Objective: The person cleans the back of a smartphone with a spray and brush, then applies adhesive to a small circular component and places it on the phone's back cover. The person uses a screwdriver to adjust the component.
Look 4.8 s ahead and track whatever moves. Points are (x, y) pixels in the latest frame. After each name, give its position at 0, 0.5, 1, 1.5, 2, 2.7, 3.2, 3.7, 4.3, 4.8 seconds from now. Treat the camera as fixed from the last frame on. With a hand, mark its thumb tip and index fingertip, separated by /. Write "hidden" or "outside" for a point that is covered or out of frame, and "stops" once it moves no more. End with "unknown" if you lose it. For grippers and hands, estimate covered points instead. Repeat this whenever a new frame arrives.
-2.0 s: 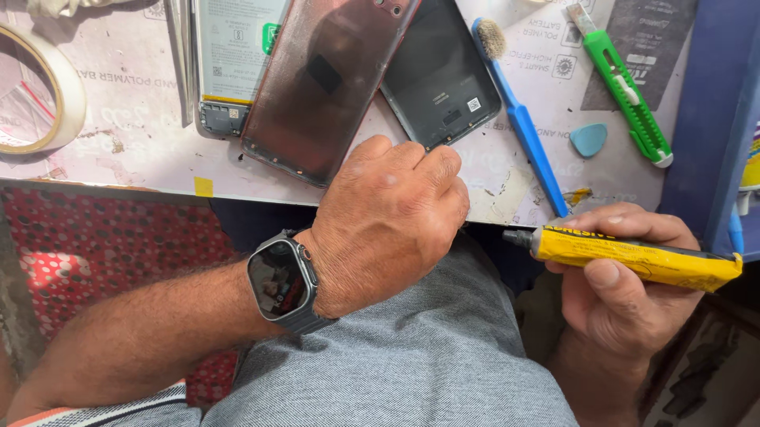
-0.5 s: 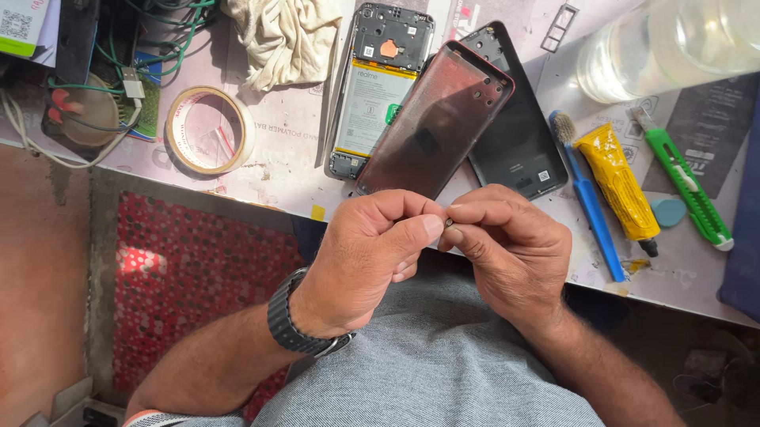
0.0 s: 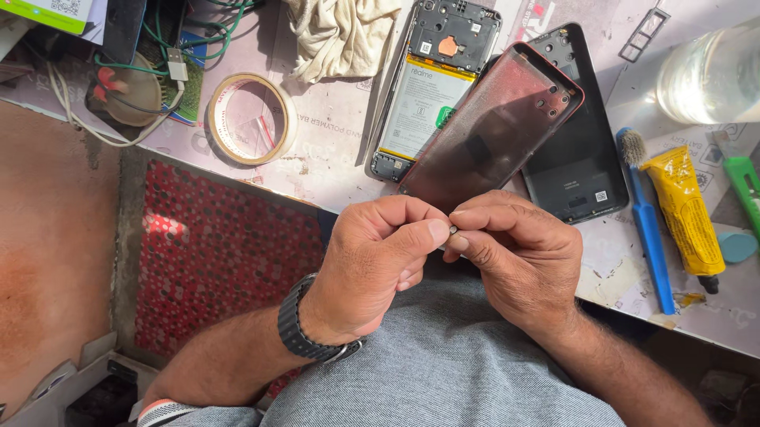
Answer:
yellow Maxo Bond adhesive tube: (685, 213) (685, 213) (685, 213) (685, 213) (685, 213) (685, 213) (685, 213) (677, 219) outside outside
small black tube cap: (709, 285) (709, 285) (709, 285) (709, 285) (709, 285) (709, 285) (709, 285) (723, 329) (743, 394) (664, 289)
tiny circular phone component: (452, 229) (443, 227) (455, 245) (464, 257) hidden hidden hidden hidden hidden hidden
left hand: (434, 226)/(445, 233) (414, 216)/(431, 230) (437, 241)/(447, 249) (445, 250)/(453, 263) (547, 307)/(538, 306) (569, 361)/(596, 350) (575, 329)/(592, 315) (579, 283)/(584, 285) (597, 269)/(598, 267) (665, 337)/(681, 310)
right hand: (461, 240)/(459, 222) (454, 235)/(450, 219) (466, 252)/(461, 238) (474, 265)/(470, 249) (681, 309)/(726, 304) (582, 342)/(592, 326) (621, 337)/(642, 323) (685, 280)/(733, 257) outside (750, 357)/outside

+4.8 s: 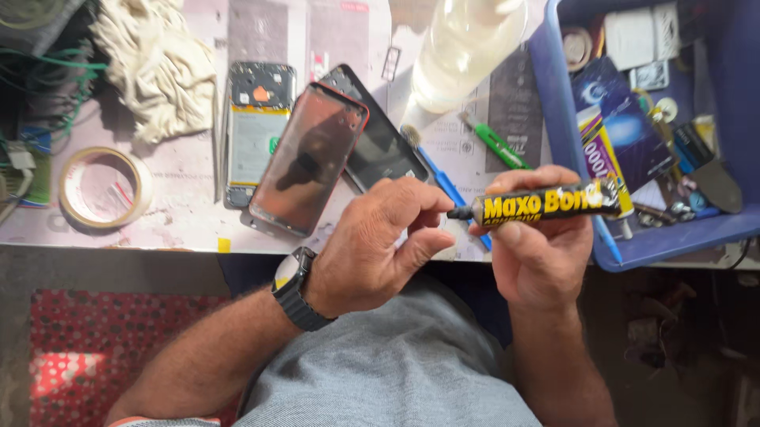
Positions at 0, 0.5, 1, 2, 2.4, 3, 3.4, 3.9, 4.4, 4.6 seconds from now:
yellow Maxo Bond adhesive tube: (540, 204) (525, 224) (541, 241) (537, 258) (560, 253) (636, 301) (542, 273) (478, 228) (466, 229) (464, 228)
small black tube cap: (460, 213) (460, 208) (460, 203) hidden hidden hidden (483, 182) stops
left hand: (443, 233)/(443, 209) (459, 225)/(450, 230) (447, 189)/(428, 219) (482, 233)/(462, 228) (470, 206)/(466, 199) (483, 189)/(504, 178) (543, 337)/(558, 260) (521, 290)/(514, 238) (513, 293)/(508, 240) (510, 285)/(501, 238)
right hand: (508, 233)/(531, 183) (499, 234)/(497, 196) (515, 256)/(524, 216) (526, 277)/(537, 233) (567, 270)/(565, 230) (681, 337)/(660, 293) (585, 285)/(545, 256) (456, 280)/(449, 234) (449, 267)/(443, 225) (444, 259)/(436, 223)

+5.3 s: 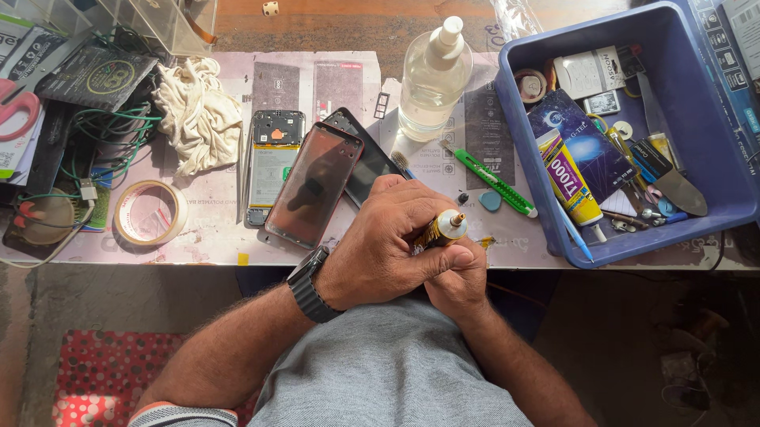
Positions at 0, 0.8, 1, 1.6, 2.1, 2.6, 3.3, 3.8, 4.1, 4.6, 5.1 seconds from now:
yellow Maxo Bond adhesive tube: (441, 231) (480, 261) (523, 279) (519, 279) (489, 252) (457, 257) (469, 260) (467, 263) (458, 265) stops
tiny circular phone component: hidden (402, 232) hidden hidden hidden hidden (385, 236) (380, 241) (384, 238) (371, 236) (368, 234)
left hand: (468, 263)/(459, 225) (412, 268)/(405, 206) (389, 233)/(393, 217) (415, 233)/(412, 234) (404, 219)/(400, 217) (369, 228)/(366, 223) (374, 245)/(373, 234) (374, 250)/(367, 237) (378, 250)/(380, 225) (358, 239)/(370, 233) (356, 236)/(370, 231)
right hand: (424, 257)/(418, 234) (450, 288)/(447, 253) (485, 302)/(488, 258) (483, 306)/(492, 260) (462, 285)/(467, 240) (434, 288)/(436, 248) (445, 291)/(447, 253) (443, 293)/(446, 257) (439, 294)/(442, 255) stops

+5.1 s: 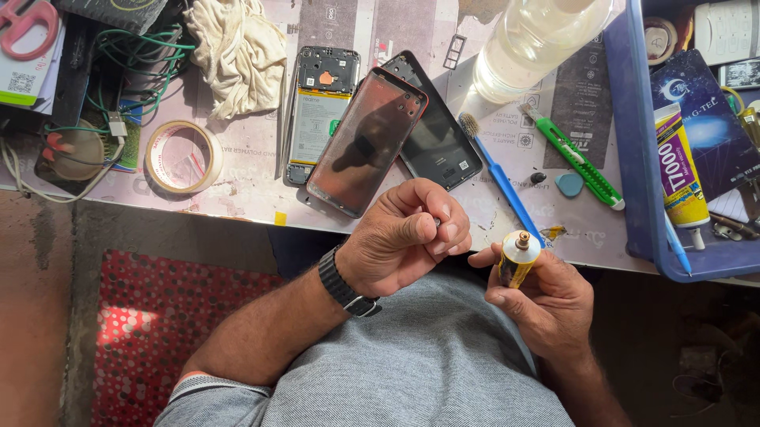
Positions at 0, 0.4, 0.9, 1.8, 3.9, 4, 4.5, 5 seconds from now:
yellow Maxo Bond adhesive tube: (517, 259) (524, 257) (520, 256) (503, 247) (623, 69) (599, 144) (509, 264) (498, 265)
tiny circular phone component: (436, 222) (439, 224) (445, 230) hidden hidden hidden (409, 215) (412, 219)
left hand: (422, 223)/(437, 217) (425, 228)/(437, 215) (433, 240)/(442, 221) (493, 303)/(494, 278) unknown
right hand: (492, 291)/(498, 247) (501, 290)/(513, 249) (497, 289)/(506, 251) (478, 286)/(488, 243) (538, 106)/(570, 63) (526, 173)/(555, 136) (466, 278)/(482, 236) (458, 285)/(471, 249)

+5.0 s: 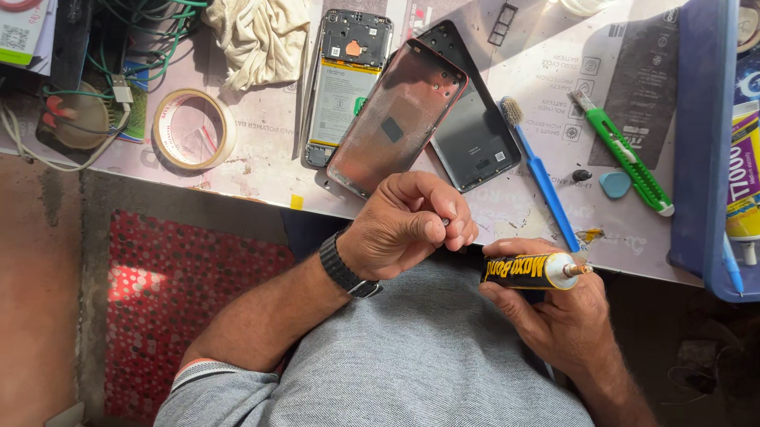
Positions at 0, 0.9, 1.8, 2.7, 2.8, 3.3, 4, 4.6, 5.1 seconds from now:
yellow Maxo Bond adhesive tube: (530, 270) (504, 270) (513, 227) (599, 218) (620, 233) (640, 276) (575, 216) (487, 194) (476, 165)
tiny circular phone component: (445, 221) (447, 228) hidden hidden hidden hidden (499, 221) stops
left hand: (432, 230)/(442, 213) (438, 239)/(443, 218) (511, 263)/(509, 243) (544, 214)/(543, 198) (527, 226)/(524, 217) (495, 220)/(504, 226) (585, 270)/(591, 206) (510, 223)/(501, 193) (499, 198)/(493, 155)
right hand: (483, 287)/(501, 251) (469, 295)/(487, 257) (473, 255)/(523, 220) (554, 233)/(605, 214) (575, 242)/(625, 220) (586, 294)/(636, 274) (526, 251)/(589, 224) (598, 248)/(615, 236) outside

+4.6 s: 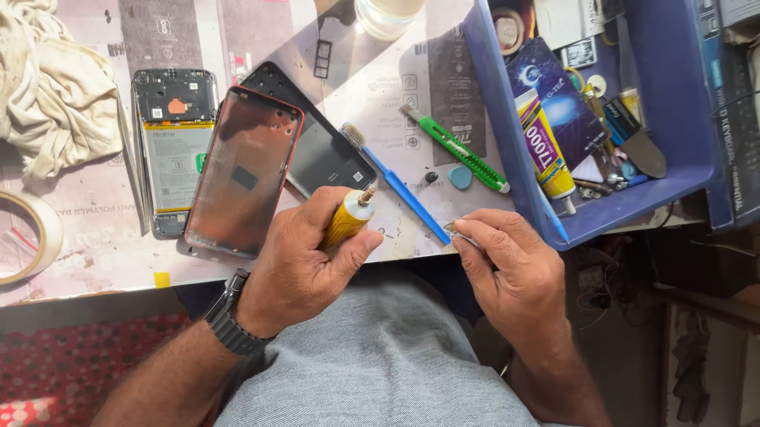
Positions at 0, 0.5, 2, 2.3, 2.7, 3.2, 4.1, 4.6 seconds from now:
yellow Maxo Bond adhesive tube: (349, 217) (323, 197) (386, 165) (366, 171) (371, 163) (337, 194) (283, 235) (352, 200)
purple and yellow T7000 glue tube: (543, 145) (543, 145) (543, 145) (603, 112) stops
small yellow screwdriver: hidden hidden hidden (554, 184) (536, 163) (555, 176) (597, 205) hidden
light blue pry stick: (553, 216) (553, 216) (553, 216) (553, 216) (553, 216) (553, 216) (553, 216) (516, 136)
left hand: (376, 238)/(362, 212) (355, 221)/(337, 184) (417, 183)/(399, 150) (397, 187)/(381, 159) (406, 179)/(394, 148) (378, 204)/(363, 178) (328, 243)/(316, 222) (391, 212)/(382, 185)
right hand: (458, 236)/(465, 223) (599, 162)/(620, 147) (550, 162)/(591, 106) (597, 148)/(639, 94) (551, 180)/(557, 162) (597, 159)/(604, 146) (584, 178)/(594, 157) (523, 183)/(529, 164)

